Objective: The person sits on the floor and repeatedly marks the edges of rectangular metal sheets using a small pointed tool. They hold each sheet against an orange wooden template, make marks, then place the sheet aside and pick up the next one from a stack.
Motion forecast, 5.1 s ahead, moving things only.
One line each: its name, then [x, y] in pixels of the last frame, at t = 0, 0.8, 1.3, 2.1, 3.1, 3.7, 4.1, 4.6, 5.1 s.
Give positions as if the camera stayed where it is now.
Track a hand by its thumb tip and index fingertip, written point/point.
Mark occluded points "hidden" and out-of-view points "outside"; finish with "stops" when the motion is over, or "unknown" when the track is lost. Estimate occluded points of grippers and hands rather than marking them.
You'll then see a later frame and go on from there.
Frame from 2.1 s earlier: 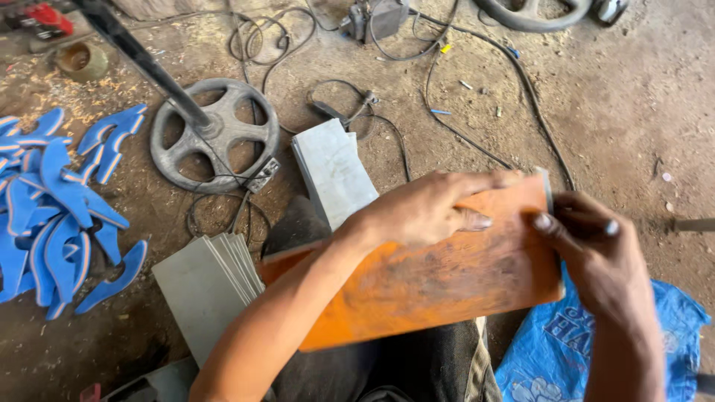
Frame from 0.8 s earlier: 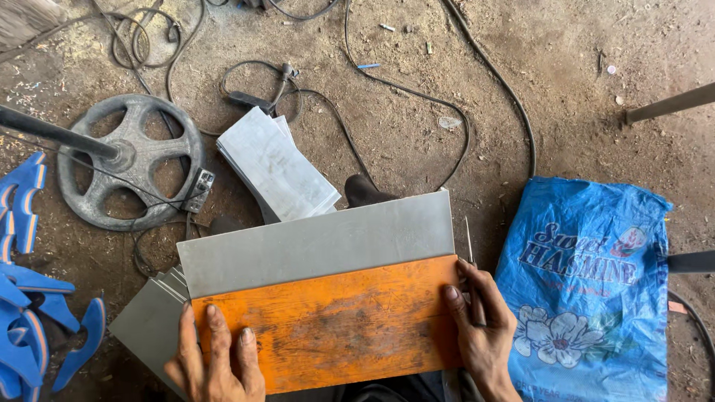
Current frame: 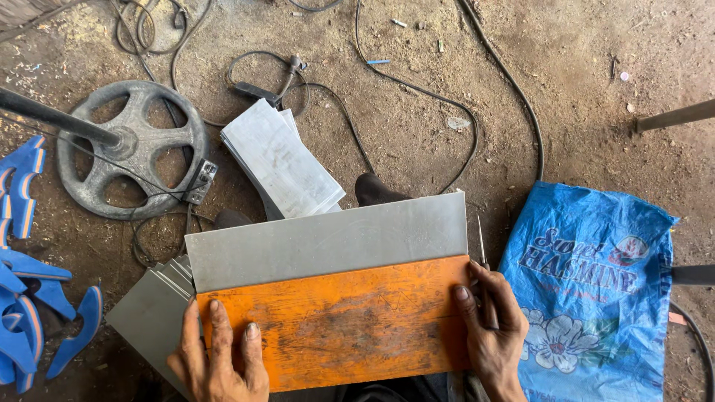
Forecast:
orange rectangular template board: [337, 324] [344, 324] [419, 279] [418, 279] [398, 280] [400, 280] [371, 287] [355, 293] [413, 331]
pointed scribing awl with dark handle: [486, 274] [488, 269] [503, 235] [503, 242] [301, 262] [270, 271] [435, 254] [544, 234] [379, 204]
gray rectangular metal sheet: [330, 248] [335, 246] [384, 226] [376, 231] [370, 233] [362, 230] [339, 235] [337, 238] [353, 265]
left hand: [251, 332]/[220, 307] [258, 330]/[222, 299] [287, 304]/[244, 282] [282, 312]/[233, 292] [365, 318]/[294, 283] [360, 314]/[289, 281] [350, 320]/[282, 288] [350, 327]/[308, 278] [358, 343]/[333, 324]
right hand: [460, 292]/[472, 269] [463, 292]/[476, 267] [480, 231]/[493, 212] [474, 229]/[490, 210] [294, 266]/[300, 257] [260, 276]/[268, 269] [426, 255]/[425, 249] [508, 230]/[502, 215] [371, 213]/[362, 199]

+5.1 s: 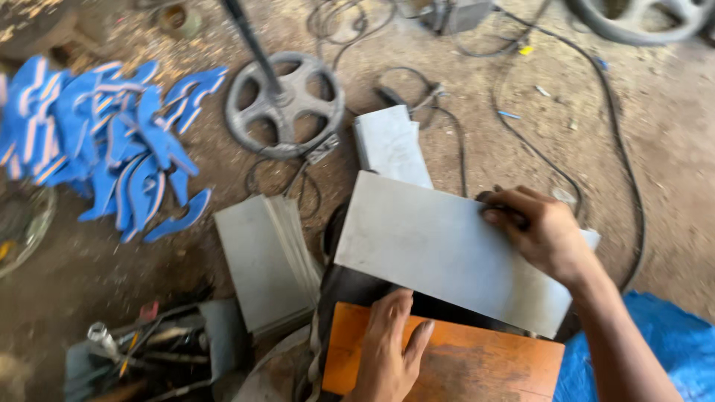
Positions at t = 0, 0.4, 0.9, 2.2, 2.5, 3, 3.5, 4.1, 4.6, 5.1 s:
orange rectangular template board: [445, 360] [456, 349] [456, 349] [456, 349] [456, 349] [447, 350] [517, 303] [473, 324] [474, 336] [463, 334]
pointed scribing awl with dark handle: [505, 212] [485, 191] [535, 234] [534, 179] [502, 223] [456, 284] [656, 316] [586, 327] [594, 302] [587, 299]
gray rectangular metal sheet: [458, 252] [373, 158] [263, 250] stops
gray rectangular metal sheet: [393, 147] [393, 147] [393, 147] [445, 61] [515, 190] [324, 230] [397, 264] [509, 205] [515, 220] [511, 218]
left hand: [426, 323]/[407, 299] [305, 170]/[300, 152] [235, 234]/[212, 234] [390, 173]/[392, 168] [484, 273]/[465, 242] [271, 176]/[261, 155] [344, 204]/[339, 189] [477, 245]/[454, 205] [476, 265]/[456, 223] [472, 258]/[452, 217]
right hand: [495, 217]/[490, 203] [471, 190]/[468, 178] [514, 223]/[512, 218] [503, 208]/[508, 186] [522, 224]/[528, 196] [434, 333]/[442, 302] [610, 328]/[622, 311] [532, 331]/[540, 324] [535, 314]/[558, 292] [529, 306]/[553, 284]

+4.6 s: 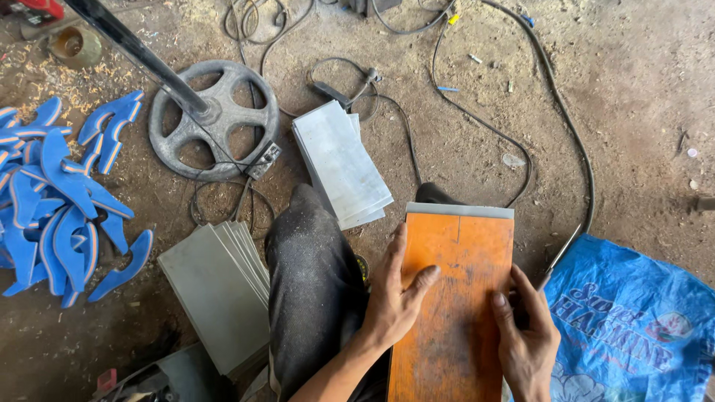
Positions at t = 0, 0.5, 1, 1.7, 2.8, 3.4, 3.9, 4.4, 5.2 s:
orange rectangular template board: [452, 318] [440, 320] [426, 318] [454, 313] [441, 318] [449, 320] stops
pointed scribing awl with dark handle: [547, 277] [540, 276] [537, 272] [547, 269] [614, 255] [529, 221] [528, 221] [529, 220] [523, 198]
left hand: [427, 267]/[401, 224] [421, 261]/[396, 219] [419, 266]/[394, 224] [430, 260]/[408, 219] [425, 265]/[403, 224] [429, 262]/[409, 221] [430, 261]/[410, 222] stops
right hand: [495, 299]/[514, 272] [487, 294]/[507, 266] [488, 296]/[505, 269] [496, 294]/[516, 270] [600, 255]/[601, 224] [510, 217]/[513, 214] [509, 215]/[511, 213] [508, 217]/[510, 214] [511, 178]/[500, 162]

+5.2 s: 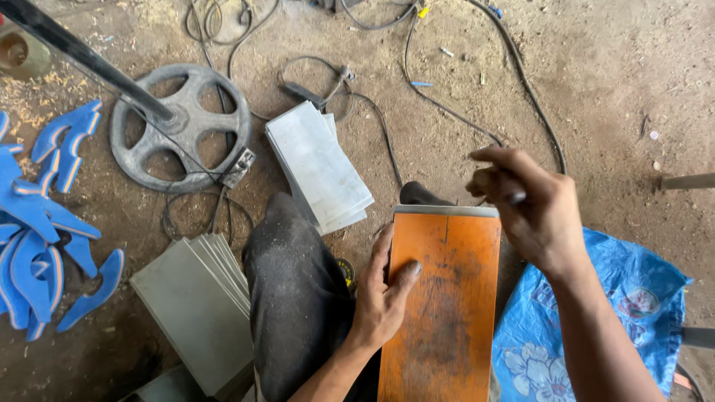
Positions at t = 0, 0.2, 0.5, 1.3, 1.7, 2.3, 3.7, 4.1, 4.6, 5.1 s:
orange rectangular template board: [441, 313] [450, 307] [483, 204] [441, 308] [434, 309] [445, 311] stops
pointed scribing awl with dark handle: [500, 199] [479, 198] [685, 200] [508, 258] [506, 251] [517, 251] [520, 221] [514, 222] [507, 220] [491, 187]
gray rectangular metal sheet: [445, 210] [452, 194] [658, 159] [439, 204] [432, 206] [443, 210] stops
left hand: [415, 266]/[396, 223] [440, 256]/[424, 201] [439, 250]/[442, 231] [402, 261]/[374, 223] [405, 269]/[367, 231] [417, 271]/[378, 232] [417, 270]/[387, 231] stops
right hand: [489, 179]/[477, 163] [466, 217]/[461, 193] [631, 185]/[630, 181] [478, 264]/[502, 234] [470, 268]/[495, 234] [480, 273]/[504, 238] [513, 214]/[516, 211] [501, 211]/[507, 213] [494, 210]/[499, 212] [480, 174]/[486, 176]

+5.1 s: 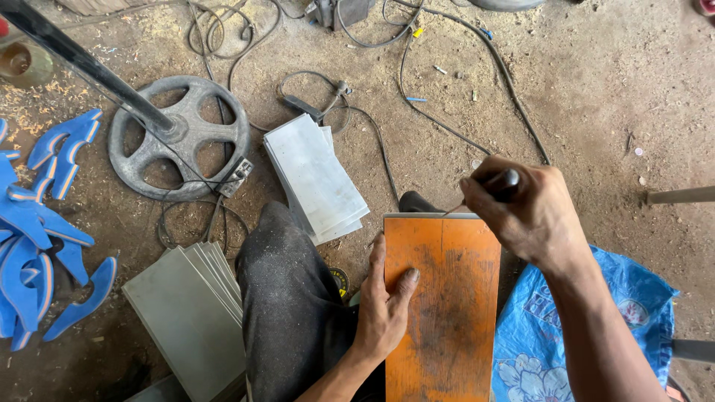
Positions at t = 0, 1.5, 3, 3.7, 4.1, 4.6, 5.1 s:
orange rectangular template board: [441, 315] [385, 276] [409, 313] [351, 331] stops
pointed scribing awl with dark handle: [483, 193] [511, 261] [525, 277] [494, 305] [491, 308] [493, 306] [495, 303]
gray rectangular metal sheet: [433, 216] [377, 209] [404, 244] [350, 260] stops
left hand: [411, 273]/[384, 235] [294, 266]/[262, 242] [286, 301]/[271, 284] [237, 313]/[224, 302] [228, 315]/[218, 302] stops
right hand: [472, 181]/[478, 183] [483, 265]/[494, 252] [500, 295]/[516, 285] [465, 324]/[476, 303] [471, 328]/[473, 309] stops

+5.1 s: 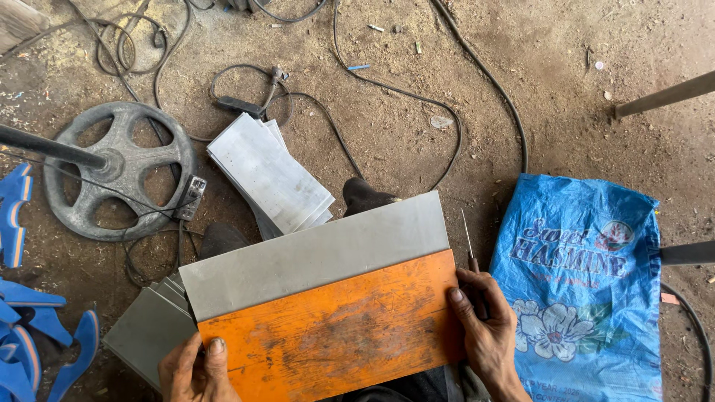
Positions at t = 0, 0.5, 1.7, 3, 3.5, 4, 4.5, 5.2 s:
orange rectangular template board: [335, 329] [337, 331] [365, 318] [353, 330] [346, 331] [350, 329] [390, 375] [382, 368]
pointed scribing awl with dark handle: [474, 266] [474, 264] [300, 273] [325, 279] [482, 242] [505, 223] [382, 207] [376, 200]
gray rectangular metal sheet: [317, 259] [320, 260] [360, 237] [347, 244] [333, 253] [333, 249] [342, 270] [154, 348]
left hand: [215, 346]/[200, 333] [219, 345]/[200, 331] [358, 313]/[282, 295] [349, 320]/[272, 304] [342, 325]/[266, 310] [352, 332]/[309, 293] [332, 337]/[326, 324] [96, 361]/[83, 358]
right hand: [453, 294]/[456, 276] [455, 294]/[459, 276] [291, 280]/[294, 270] [314, 285]/[315, 283] [468, 244]/[469, 238] [478, 227]/[473, 218] [364, 214]/[356, 204] [364, 206]/[361, 199]

